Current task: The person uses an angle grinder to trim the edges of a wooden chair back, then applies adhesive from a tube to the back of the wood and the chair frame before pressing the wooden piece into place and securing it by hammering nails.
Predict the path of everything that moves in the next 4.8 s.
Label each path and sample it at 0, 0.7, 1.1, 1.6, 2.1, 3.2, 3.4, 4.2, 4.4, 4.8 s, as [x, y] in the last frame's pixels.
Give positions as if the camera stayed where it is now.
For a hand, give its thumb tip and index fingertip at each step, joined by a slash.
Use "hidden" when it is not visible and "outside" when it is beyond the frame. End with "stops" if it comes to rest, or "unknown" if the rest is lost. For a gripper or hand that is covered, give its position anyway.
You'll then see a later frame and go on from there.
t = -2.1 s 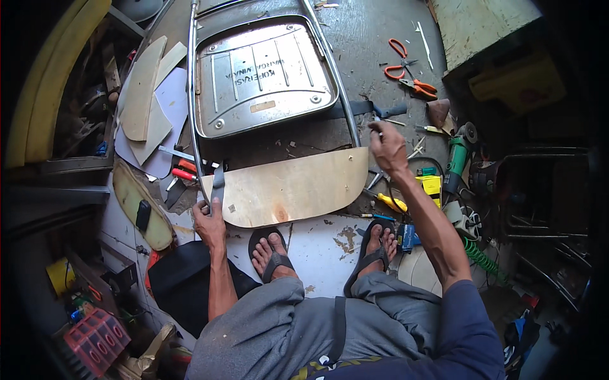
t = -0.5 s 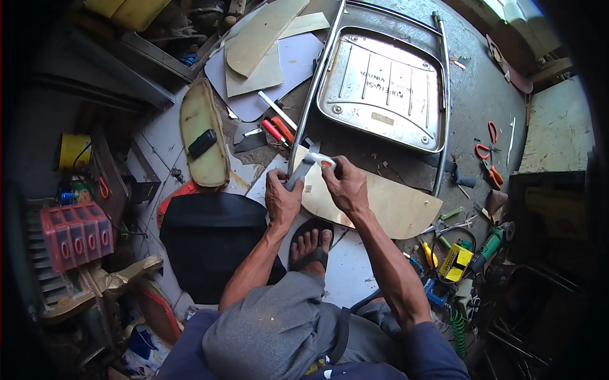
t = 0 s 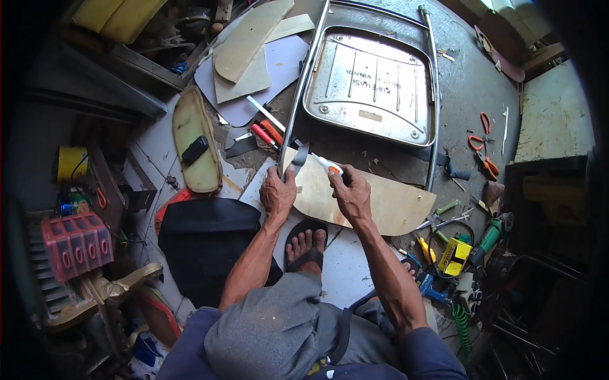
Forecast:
white glue bottle with orange label: [330, 167] [329, 180] [317, 186] [304, 188] [333, 179] [341, 177] [336, 179] [333, 180] [325, 180] [332, 175]
grey sandpaper strip: [298, 160] [296, 162] [297, 158] [297, 159] [296, 162] [288, 173] [289, 171] [295, 162] stops
left hand: [292, 166]/[279, 174] [292, 184]/[285, 176] [288, 175]/[285, 171] [286, 176]/[284, 172] [292, 190]/[293, 174] [302, 158]/[299, 147] [305, 155]/[301, 145] [291, 165]/[272, 148] [290, 172]/[278, 173] [292, 175]/[281, 178]
right hand: [332, 171]/[334, 173] [330, 184]/[332, 186] [318, 190]/[322, 189] [307, 189]/[312, 189] [334, 181]/[336, 185] [344, 181]/[342, 185] [339, 182]/[339, 186] [335, 184]/[335, 186] [327, 183]/[327, 186] [336, 179]/[334, 183]

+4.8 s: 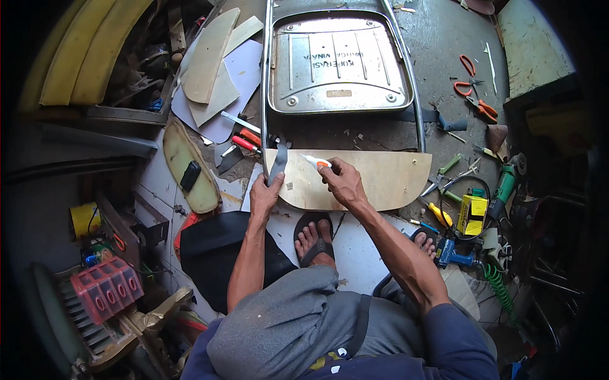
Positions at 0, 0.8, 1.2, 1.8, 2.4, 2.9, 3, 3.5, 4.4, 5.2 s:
white glue bottle with orange label: [319, 163] [311, 172] [309, 180] [296, 186] [308, 172] [318, 170] [319, 168] [315, 167] [313, 168] [301, 160]
grey sandpaper strip: [279, 162] [278, 170] [277, 170] [278, 164] [277, 174] [278, 165] [278, 164] [276, 162] [281, 160] [275, 174]
left hand: [282, 174]/[274, 179] [277, 192]/[264, 189] [280, 194]/[265, 177] [263, 183]/[259, 187] [266, 179]/[261, 182] [277, 177]/[264, 176] [277, 176]/[264, 176] [278, 169]/[263, 168] [281, 155]/[278, 147] [272, 178]/[268, 169]
right hand: [322, 167]/[324, 171] [314, 177]/[317, 177] [311, 184]/[315, 179] [298, 190]/[303, 186] [310, 173]/[314, 172] [320, 172]/[323, 171] [320, 171]/[323, 171] [319, 170]/[321, 170] [316, 171]/[319, 170] [303, 163]/[308, 159]

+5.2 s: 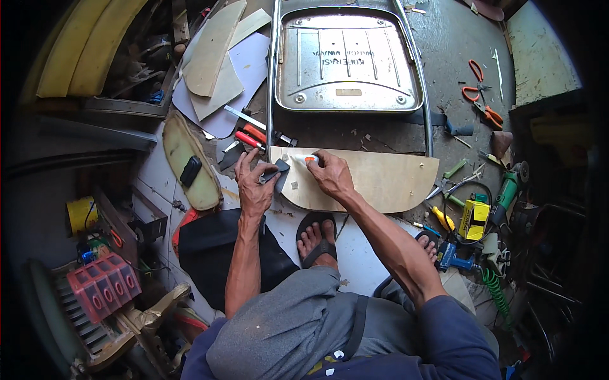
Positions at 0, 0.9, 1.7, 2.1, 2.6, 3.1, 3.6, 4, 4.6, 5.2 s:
white glue bottle with orange label: [307, 159] [313, 150] [330, 154] [327, 156] [329, 155] [327, 156] [328, 154] [328, 155] [329, 153] [343, 149]
grey sandpaper strip: [280, 172] [278, 170] [286, 150] [286, 151] [289, 150] [287, 151] [286, 152] [287, 151] [284, 152] [280, 160]
left hand: [276, 176]/[273, 167] [283, 163]/[276, 151] [288, 158]/[269, 152] [287, 153]/[278, 153] [288, 151]/[274, 153] [286, 149]/[272, 155] [284, 146]/[272, 155] [288, 148]/[272, 155] [288, 157]/[268, 154] [280, 177]/[268, 174]
right hand: [309, 161]/[314, 157] [314, 151]/[319, 152] [333, 158]/[333, 161] [331, 160]/[330, 162] [331, 159]/[330, 160] [329, 160]/[329, 161] [330, 158]/[330, 160] [332, 159]/[330, 161] [330, 159]/[328, 156] [345, 156]/[342, 154]

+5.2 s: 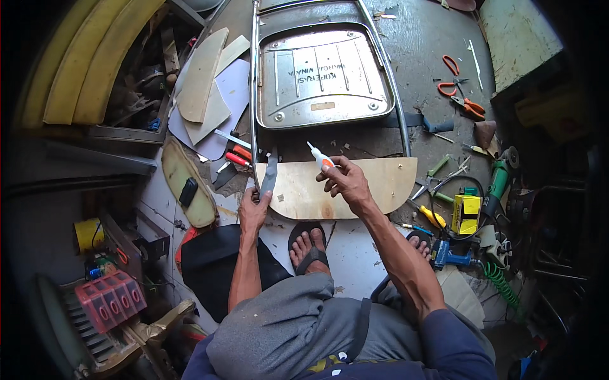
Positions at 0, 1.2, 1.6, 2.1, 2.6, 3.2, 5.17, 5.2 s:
white glue bottle with orange label: [323, 160] [433, 126] stops
orange-handled scissors: [451, 79] [451, 79] [451, 79] [451, 81] [482, 89] [307, 217] [302, 173] [303, 173]
left hand: [270, 192]/[259, 190] [262, 193]/[258, 198] [260, 192]/[258, 202] [265, 202]/[259, 204] [261, 204]/[256, 195] [269, 212]/[265, 206] [278, 156]/[278, 151] [278, 156]/[278, 151]
right hand: [325, 166]/[324, 164] [459, 188]/[462, 170] [475, 166]/[476, 162] [448, 86]/[453, 94] [469, 106]/[469, 103] [312, 226]/[321, 204] [299, 182]/[318, 170] [298, 182]/[317, 171]

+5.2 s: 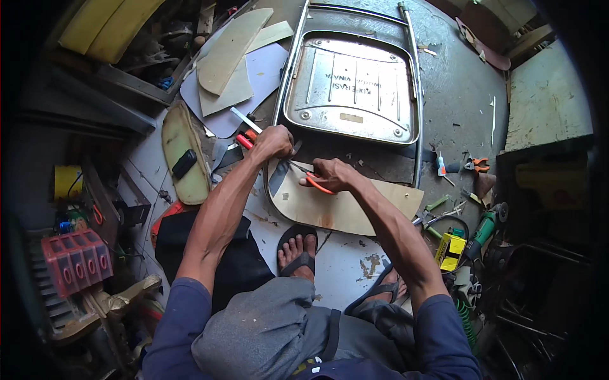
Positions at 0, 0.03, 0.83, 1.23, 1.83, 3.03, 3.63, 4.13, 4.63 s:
orange-handled scissors: [310, 178] [311, 178] [358, 184] [464, 223] stops
curved plywood chair back: [343, 203] [343, 203] [343, 203] [343, 203] [356, 202] [338, 197] stops
left hand: [288, 154]/[288, 149] [288, 154]/[288, 149] [277, 144]/[247, 131] [279, 155]/[259, 153] [354, 181]/[355, 163] [381, 200]/[381, 180] [383, 200]/[383, 182] [390, 191]/[388, 184] [403, 176]/[388, 184]
right hand: [305, 185]/[324, 179] [303, 185]/[323, 179] [347, 191]/[369, 191] [455, 220]/[466, 220] [415, 209]/[417, 209] [407, 205]/[413, 205] [402, 199]/[404, 198] stops

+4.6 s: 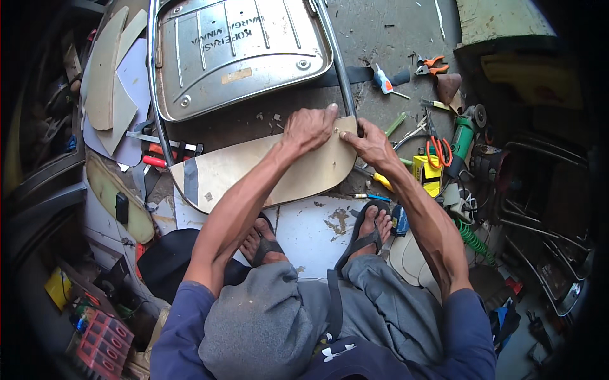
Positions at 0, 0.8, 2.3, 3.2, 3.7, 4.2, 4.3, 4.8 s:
curved plywood chair back: [265, 169] [270, 161] [266, 165] [237, 187] [259, 178] [268, 172] [269, 172] [271, 167]
metal folding chair: [238, 46] [243, 41] [241, 40] [212, 62] [214, 57] [214, 61] [212, 62] [219, 63]
small yellowish utility knife: [437, 104] [437, 104] [437, 104] [435, 108] [413, 125] [336, 155] [334, 153] [325, 144]
left hand: [336, 111]/[323, 123] [345, 113]/[322, 124] [325, 115]/[309, 130] [291, 141]/[280, 158] [308, 133]/[297, 149] [312, 130]/[306, 148] [314, 129]/[307, 147] [317, 128]/[314, 142]
right hand: [342, 133]/[349, 130] [352, 125]/[354, 123] [382, 168]/[384, 162] [445, 115]/[442, 104] [405, 134]/[406, 133] [342, 167]/[350, 161] [342, 164]/[350, 157] [343, 147]/[353, 140]

